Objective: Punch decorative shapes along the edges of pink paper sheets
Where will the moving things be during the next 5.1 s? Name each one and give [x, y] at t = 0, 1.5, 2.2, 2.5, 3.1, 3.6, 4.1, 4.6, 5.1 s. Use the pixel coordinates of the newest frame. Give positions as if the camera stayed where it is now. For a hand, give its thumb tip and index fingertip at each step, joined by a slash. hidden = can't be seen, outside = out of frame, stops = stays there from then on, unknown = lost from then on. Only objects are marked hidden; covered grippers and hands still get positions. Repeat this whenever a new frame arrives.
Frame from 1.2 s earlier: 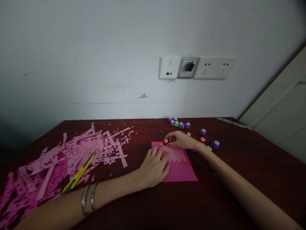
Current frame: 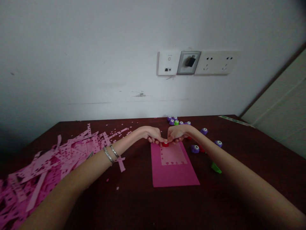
red craft punch: [165, 144] [166, 143] [167, 144] [167, 144] [166, 143] [166, 143] [166, 142] [172, 135] [212, 140]
left hand: [169, 143]/[161, 147] [166, 143]/[159, 144] [166, 144]/[164, 145] [167, 145]/[162, 143] [168, 143]/[162, 143] [171, 165]/[168, 155] [172, 172]/[171, 157] [170, 171]/[170, 157] [168, 172]/[169, 163]
right hand: [167, 143]/[172, 145] [163, 141]/[175, 145] [164, 143]/[174, 146] [164, 143]/[174, 146] [167, 139]/[176, 140] [169, 145]/[164, 139] [167, 145]/[166, 142] [172, 137]/[174, 136] [211, 143]/[212, 142]

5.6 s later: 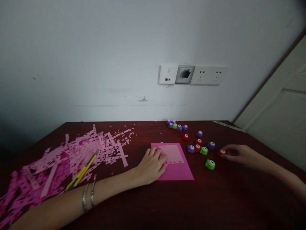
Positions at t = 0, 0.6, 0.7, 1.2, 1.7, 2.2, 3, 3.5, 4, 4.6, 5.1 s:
purple craft punch: [170, 125] [170, 125] [170, 125] [170, 125] [170, 125] [171, 124] [164, 141] stops
left hand: [167, 164]/[168, 158] [167, 164]/[167, 159] [167, 165]/[167, 159] [165, 129]/[166, 126] [170, 127]/[171, 125] [171, 128]/[171, 127] [165, 145]/[162, 145] [165, 147]/[164, 143] [163, 152]/[160, 148] [162, 151]/[161, 149] [157, 147]/[155, 150]
right hand: [222, 154]/[221, 155] [205, 153]/[206, 157] [191, 158]/[191, 161] [173, 159]/[177, 166] [173, 160]/[176, 165] [173, 160]/[177, 165] [174, 160]/[177, 165] [175, 155]/[176, 159] [176, 148]/[171, 147] [173, 148]/[172, 150] [171, 147]/[170, 148]

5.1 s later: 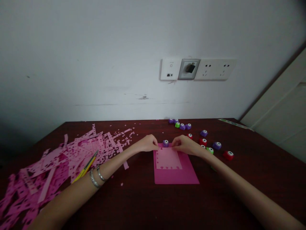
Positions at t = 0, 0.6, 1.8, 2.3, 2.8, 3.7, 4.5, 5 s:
left hand: [159, 148]/[157, 151] [158, 147]/[157, 150] [160, 144]/[156, 146] [159, 136]/[154, 139] [162, 159]/[154, 152] [166, 135]/[157, 141] [170, 144]/[162, 145] [170, 145]/[161, 144]
right hand: [174, 148]/[173, 149] [174, 146]/[174, 149] [174, 143]/[173, 145] [171, 137]/[175, 143] [165, 137]/[167, 142] [164, 142]/[173, 145] [164, 143]/[173, 147] [166, 144]/[173, 146]

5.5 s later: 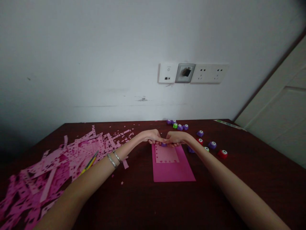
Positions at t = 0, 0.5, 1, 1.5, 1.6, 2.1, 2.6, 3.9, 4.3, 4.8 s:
purple craft punch: [164, 144] [164, 144] [163, 144] [168, 139] [171, 138] [235, 144] [241, 156] stops
left hand: [168, 143]/[160, 145] [166, 140]/[160, 144] [167, 160]/[163, 154] [166, 172]/[166, 162] [167, 172]/[166, 163] [166, 172]/[167, 165] [166, 172]/[168, 165] [171, 125]/[171, 126] stops
right hand: [164, 144]/[171, 146] [161, 142]/[171, 146] [166, 145]/[164, 140] [170, 143]/[168, 139] [172, 141]/[171, 137] [234, 148]/[234, 145] [241, 158]/[240, 155] [181, 128]/[182, 127] [181, 129]/[182, 128] [180, 132]/[177, 129]

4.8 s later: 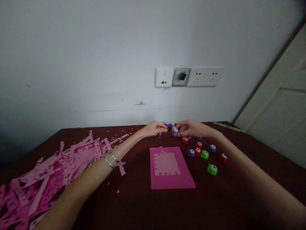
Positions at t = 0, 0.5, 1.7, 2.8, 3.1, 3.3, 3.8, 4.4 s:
purple craft punch: [175, 132] [167, 141] [164, 144] [163, 149] stops
left hand: [167, 131]/[169, 130] [165, 144]/[167, 142] [162, 147]/[164, 143] [158, 159]/[156, 154] [157, 158]/[156, 156] [157, 158]/[155, 156] [155, 157]/[153, 157] [154, 155]/[149, 157]
right hand: [178, 136]/[175, 132] [170, 145]/[165, 140] [168, 148]/[165, 144] [174, 156]/[174, 154] [174, 156]/[174, 155] [175, 156]/[173, 154] [171, 156]/[173, 157] [172, 152]/[174, 156]

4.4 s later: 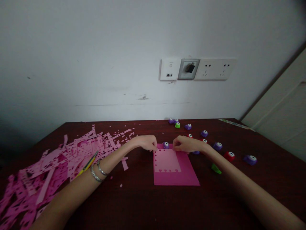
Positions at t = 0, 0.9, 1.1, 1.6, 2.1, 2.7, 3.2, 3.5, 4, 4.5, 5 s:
purple craft punch: [166, 146] [166, 146] [166, 146] [166, 146] [166, 146] [166, 146] [166, 146] [166, 145] [166, 145] [174, 139] [243, 163]
left hand: [157, 151]/[151, 153] [156, 148]/[151, 151] [156, 147]/[151, 150] [157, 147]/[151, 150] [157, 136]/[150, 140] [171, 146]/[162, 148] [171, 146]/[162, 147] [170, 142]/[163, 145] [171, 180]/[170, 162] [171, 181]/[170, 167] [171, 179]/[172, 169]
right hand: [175, 149]/[177, 152] [172, 146]/[175, 150] [172, 145]/[174, 148] [172, 144]/[173, 147] [168, 139]/[175, 144] [165, 145]/[174, 149] [166, 146]/[173, 149] [167, 143]/[176, 147] [170, 148]/[166, 143] [175, 142]/[175, 138] [245, 169]/[243, 163]

